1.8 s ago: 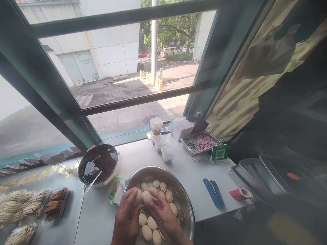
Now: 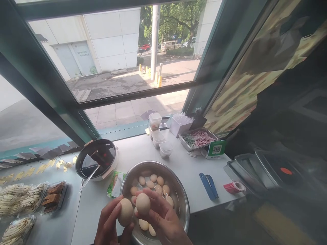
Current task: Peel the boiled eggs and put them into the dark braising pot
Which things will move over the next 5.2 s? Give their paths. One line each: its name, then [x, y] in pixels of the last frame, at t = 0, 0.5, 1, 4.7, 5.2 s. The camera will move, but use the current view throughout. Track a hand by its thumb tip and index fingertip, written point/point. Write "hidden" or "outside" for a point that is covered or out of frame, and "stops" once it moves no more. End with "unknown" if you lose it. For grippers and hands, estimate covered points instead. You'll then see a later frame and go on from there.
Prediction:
pale cream egg: [125, 212] [130, 208] [130, 208] hidden hidden
left hand: [127, 218]/[120, 205] [132, 213]/[126, 201] [133, 214]/[127, 201] unknown
right hand: [148, 210]/[143, 191] [152, 218]/[148, 195] [150, 225]/[148, 197] unknown

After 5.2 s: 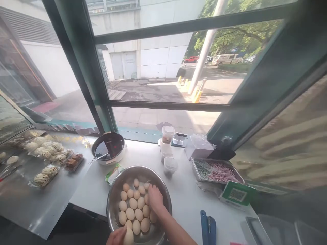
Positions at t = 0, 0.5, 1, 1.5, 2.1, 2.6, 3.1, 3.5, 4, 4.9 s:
pale cream egg: hidden hidden [118, 181] [117, 182] [120, 179] [120, 179] [119, 181] [117, 177] [116, 195] hidden
light brown egg: hidden [147, 189] [132, 189] [127, 189] [129, 188] [131, 189] [130, 185] [130, 186] [126, 194] hidden
right hand: [154, 191]/[149, 189] [145, 197]/[146, 185] [131, 194]/[134, 182] [124, 194]/[130, 180] [129, 193]/[132, 182] [129, 193]/[133, 182] [133, 189]/[134, 179] [131, 190]/[133, 180] [124, 195]/[127, 189] [144, 187]/[143, 182]

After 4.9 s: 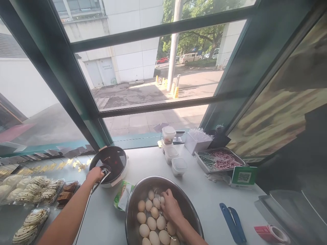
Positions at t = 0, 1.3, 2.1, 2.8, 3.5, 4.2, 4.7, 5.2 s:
pale cream egg: hidden [155, 205] [156, 214] [148, 206] [146, 212] [117, 222] [92, 230] [111, 226]
off-white egg: [162, 200] [169, 212] [167, 214] [162, 215] [161, 213] [135, 194] hidden hidden
right hand: [163, 205]/[159, 198] [175, 220]/[167, 203] [175, 219]/[167, 203] [169, 223]/[162, 203] [168, 218]/[161, 203] [132, 197]/[133, 186] [109, 168]/[111, 166] [156, 194]/[151, 188]

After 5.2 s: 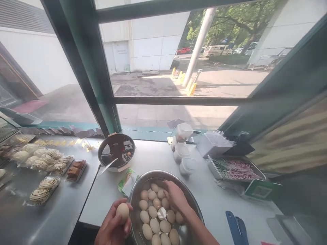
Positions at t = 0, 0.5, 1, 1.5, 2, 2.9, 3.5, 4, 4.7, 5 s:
pale cream egg: [123, 212] [148, 213] [161, 216] [163, 220] [160, 220] [159, 216] [158, 210] [157, 215] [146, 207] [144, 215]
beige egg: hidden [167, 199] [184, 222] [188, 229] [192, 231] [186, 230] [182, 219] [177, 214] [165, 210] [154, 210]
left hand: [119, 209]/[125, 200] [150, 210]/[150, 203] [167, 220]/[156, 202] [168, 223]/[158, 206] [165, 226]/[154, 205] [168, 225]/[158, 204] [167, 220]/[156, 199] [168, 223]/[157, 205] [151, 213]/[147, 198] [155, 222]/[155, 204]
right hand: [165, 189]/[160, 182] [169, 205]/[165, 196] [183, 230]/[182, 212] [185, 243]/[183, 216] [192, 242]/[187, 213] outside/[179, 210] [191, 235]/[177, 206] [189, 221]/[175, 203] [171, 215]/[165, 201] [158, 214]/[154, 202]

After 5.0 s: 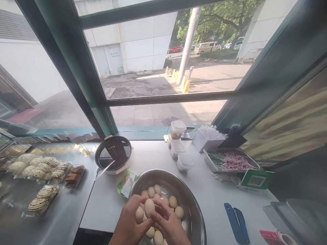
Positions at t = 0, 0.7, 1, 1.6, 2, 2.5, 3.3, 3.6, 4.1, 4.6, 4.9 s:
pale cream egg: [139, 214] [118, 173] [113, 163] [158, 201] [151, 193] [149, 200] [156, 200] [153, 204] [140, 212] hidden hidden
beige egg: [149, 208] [107, 158] hidden hidden hidden hidden hidden hidden hidden hidden hidden
beige egg: hidden hidden [159, 188] [171, 201] [175, 208] [172, 208] [168, 207] [166, 206] [158, 206] [113, 160] [112, 162]
left hand: [150, 219]/[150, 202] [111, 156]/[107, 157] [116, 165]/[116, 161] [158, 208]/[156, 193] [154, 202]/[153, 187] [152, 208]/[150, 194] [152, 208]/[154, 194] [151, 212]/[151, 199] [149, 216]/[149, 200] [115, 160]/[112, 156] [111, 160]/[107, 160]
right hand: [153, 211]/[149, 200] [164, 196]/[161, 190] [158, 192]/[157, 187] [173, 206]/[166, 192] [174, 214]/[166, 194] [174, 217]/[165, 196] [170, 216]/[161, 195] [170, 213]/[161, 195] [160, 211]/[156, 199] [174, 198]/[169, 188] [174, 203]/[167, 193]

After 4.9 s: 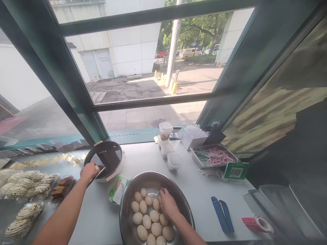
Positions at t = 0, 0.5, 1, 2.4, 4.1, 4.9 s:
pale cream egg: hidden hidden [145, 197] [139, 205] hidden [121, 219]
brown egg: hidden [159, 201] [155, 203] [152, 205] hidden hidden
right hand: [164, 203]/[157, 194] [160, 202]/[158, 193] [162, 205]/[156, 194] [158, 214]/[153, 196] [105, 163]/[108, 160] [149, 193]/[145, 194]

